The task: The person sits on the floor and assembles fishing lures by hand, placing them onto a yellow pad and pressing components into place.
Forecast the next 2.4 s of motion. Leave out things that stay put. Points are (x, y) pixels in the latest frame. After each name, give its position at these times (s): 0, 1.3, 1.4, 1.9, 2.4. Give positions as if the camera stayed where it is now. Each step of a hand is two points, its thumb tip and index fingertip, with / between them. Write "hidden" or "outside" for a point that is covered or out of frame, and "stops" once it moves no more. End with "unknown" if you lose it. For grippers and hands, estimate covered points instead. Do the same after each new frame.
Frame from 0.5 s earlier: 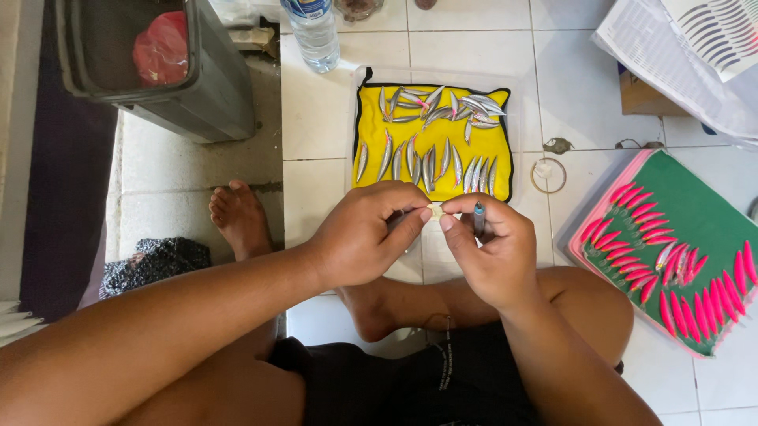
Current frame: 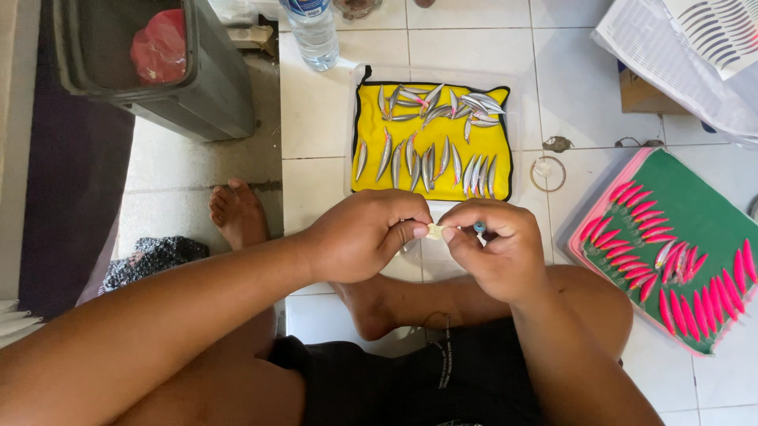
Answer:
left hand: (425, 220)/(426, 230) (426, 223)/(424, 234) (428, 228)/(426, 234) (428, 236)/(422, 242) (431, 236)/(427, 245)

